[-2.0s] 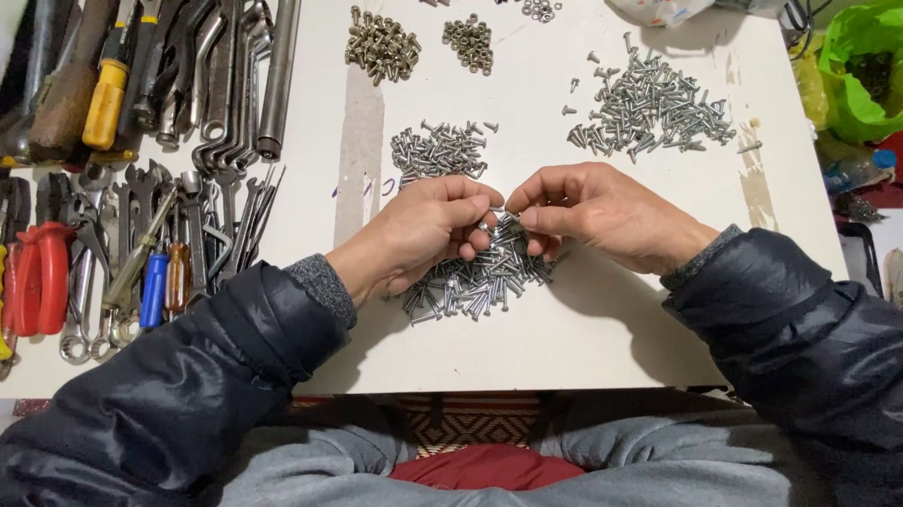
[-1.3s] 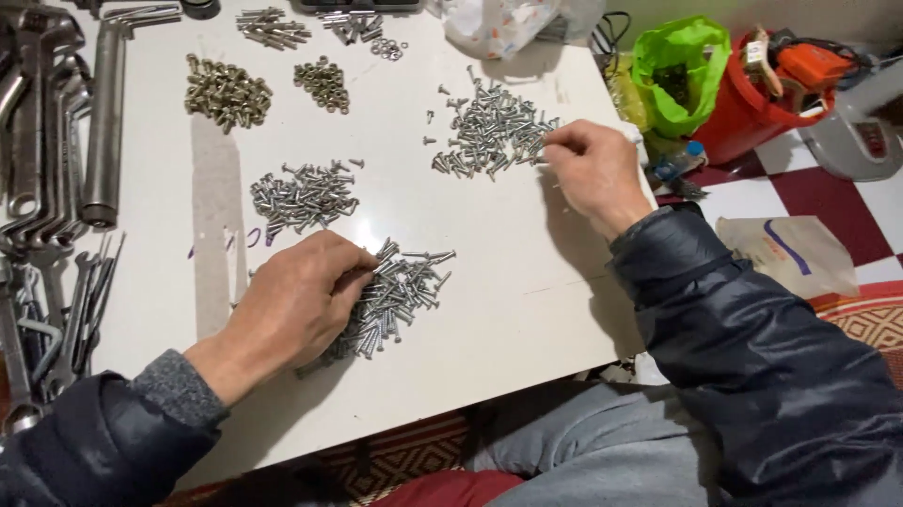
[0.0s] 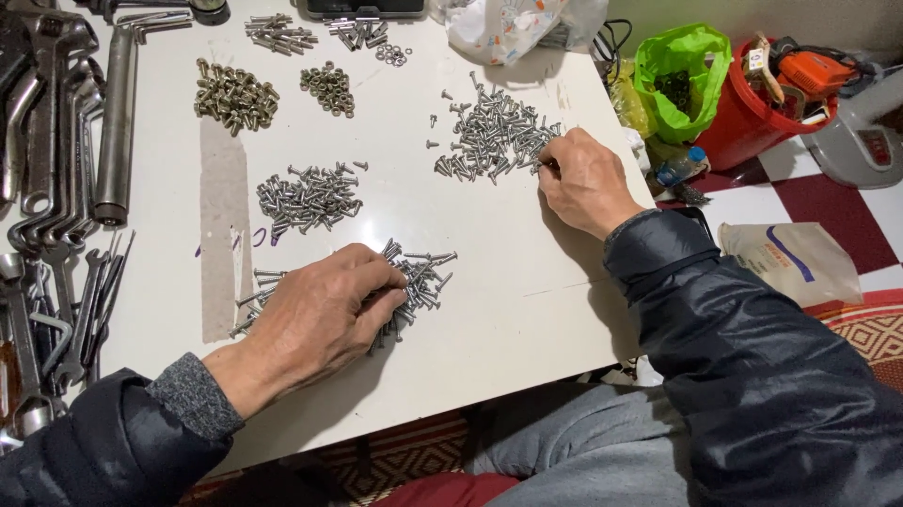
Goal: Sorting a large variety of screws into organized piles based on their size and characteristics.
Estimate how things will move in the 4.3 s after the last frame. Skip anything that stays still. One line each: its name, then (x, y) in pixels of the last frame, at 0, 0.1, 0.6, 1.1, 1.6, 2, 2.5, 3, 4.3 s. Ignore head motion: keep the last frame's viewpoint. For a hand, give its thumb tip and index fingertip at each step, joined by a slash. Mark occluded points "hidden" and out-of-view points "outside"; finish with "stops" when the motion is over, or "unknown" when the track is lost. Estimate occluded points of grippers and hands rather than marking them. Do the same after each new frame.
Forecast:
long silver screw: (540, 165) (536, 169) (531, 179) (464, 210) (358, 275) (359, 264) hidden hidden hidden
left hand: (388, 295)/(395, 293) (389, 294)/(394, 293) (385, 293)/(393, 290) (347, 264)/(364, 250) (329, 261)/(349, 248) (325, 265)/(348, 254) (331, 266)/(347, 255) (336, 267)/(357, 259) (342, 273)/(361, 265)
right hand: (545, 169)/(544, 158) (542, 173)/(542, 163) (534, 187)/(540, 186) (474, 218)/(486, 216) (392, 269)/(389, 272) (396, 258)/(393, 263) (385, 281)/(385, 270) (511, 175)/(503, 164) (462, 186)/(456, 165)

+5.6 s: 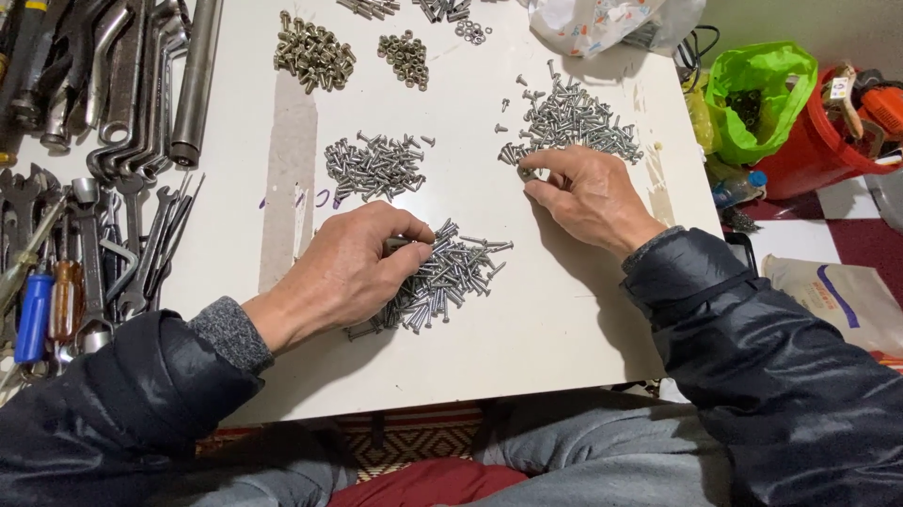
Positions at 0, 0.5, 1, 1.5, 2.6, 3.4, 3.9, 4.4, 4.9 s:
short silver screw: hidden hidden hidden hidden (509, 179) (453, 160) (461, 175) (461, 175) (454, 176)
right hand: (538, 184)/(519, 164) (539, 188)/(525, 161) (540, 188)/(524, 168) (537, 188)/(518, 165) (522, 189)/(513, 170) (462, 174)/(457, 155) (477, 187)/(481, 169) (465, 187)/(489, 149) (465, 188)/(465, 173)

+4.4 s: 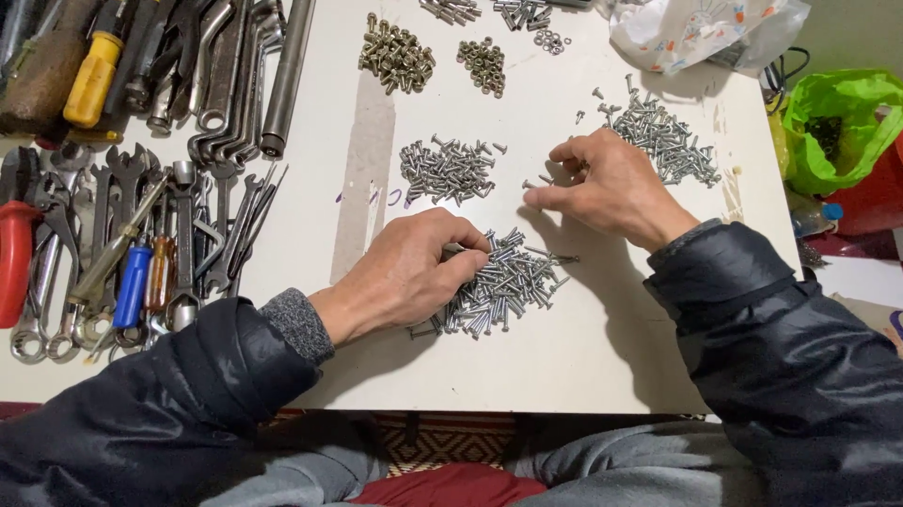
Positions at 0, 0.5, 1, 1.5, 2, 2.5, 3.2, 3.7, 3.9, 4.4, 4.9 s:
short silver screw: (528, 183) (520, 185) (500, 157) hidden hidden hidden hidden hidden hidden hidden hidden
long silver screw: hidden hidden hidden hidden (618, 189) (603, 195) (565, 201) stops
right hand: (532, 197)/(557, 160) (529, 197)/(529, 182) (511, 161)/(506, 154) (615, 155)/(608, 140) (621, 198)/(611, 175) (610, 201)/(605, 194) (598, 181)/(592, 171) (598, 189)/(584, 174) (590, 193)/(571, 182) (595, 182)/(585, 179) (528, 175)/(527, 159)

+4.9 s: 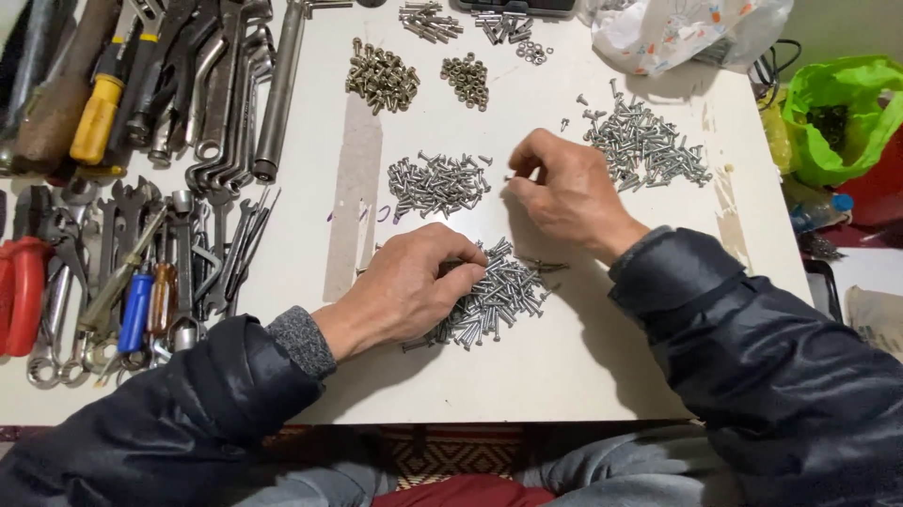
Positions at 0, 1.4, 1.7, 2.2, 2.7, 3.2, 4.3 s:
long silver screw: (554, 207) (554, 207) (554, 207) (554, 207) (537, 227) (537, 262) hidden
right hand: (516, 183)/(514, 168) (585, 193)/(572, 172) (582, 194)/(572, 174) (568, 198)/(559, 185) (552, 229)/(545, 220) (546, 255)/(537, 259) (599, 183)/(590, 167)

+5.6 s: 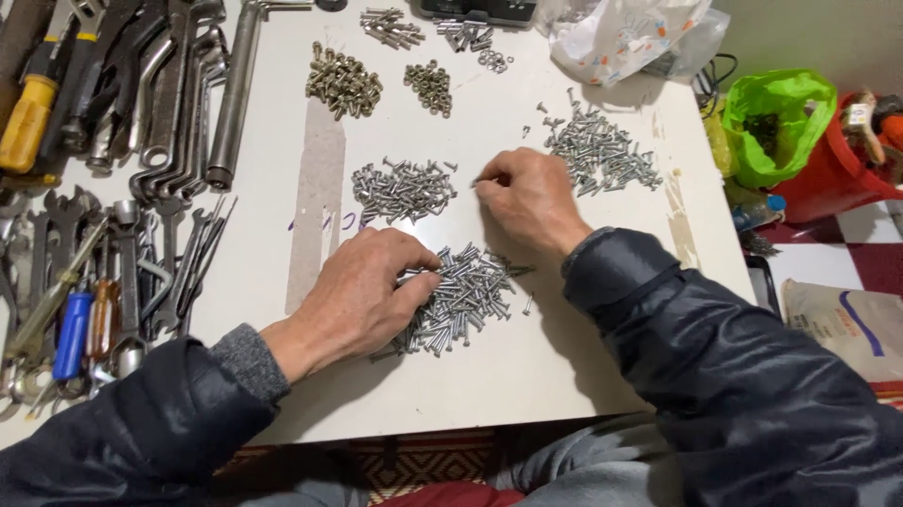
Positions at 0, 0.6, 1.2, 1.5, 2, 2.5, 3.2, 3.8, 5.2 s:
short silver screw: (525, 131) (525, 131) (525, 131) (525, 131) (525, 131) (533, 130) (459, 176) hidden hidden
right hand: (479, 188)/(479, 182) (546, 156)/(538, 147) (519, 159)/(520, 165) (473, 164)/(470, 166) (575, 139)/(571, 129) (540, 137)/(541, 125) (463, 170)/(470, 161) (594, 184)/(592, 174) (563, 183)/(561, 171)

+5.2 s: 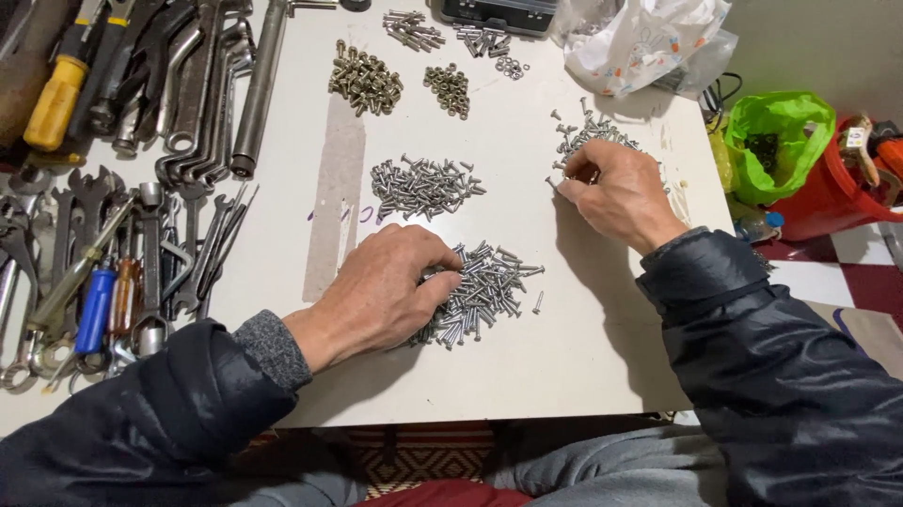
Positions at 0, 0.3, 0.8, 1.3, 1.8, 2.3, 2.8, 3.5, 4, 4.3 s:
long silver screw: (552, 184) (552, 184) (552, 184) (552, 184) (552, 184) (554, 181) (553, 183) (551, 191) (544, 202) (516, 234)
left hand: (445, 274)/(454, 271) (447, 276)/(455, 270) (450, 276)/(458, 269) (458, 276)/(465, 274) (454, 279)/(460, 274) (453, 279)/(458, 273) (450, 280)/(456, 274) (446, 276)/(452, 273) (429, 263)/(439, 260) (423, 259)/(435, 256)
right hand: (569, 186)/(567, 174) (495, 184)/(493, 173) (591, 170)/(587, 158) (587, 192)/(579, 183) (581, 188)/(575, 185) (562, 191)/(566, 192) (562, 197)/(564, 199) (563, 198)/(566, 198) (560, 208)/(560, 208) (520, 239)/(528, 244)

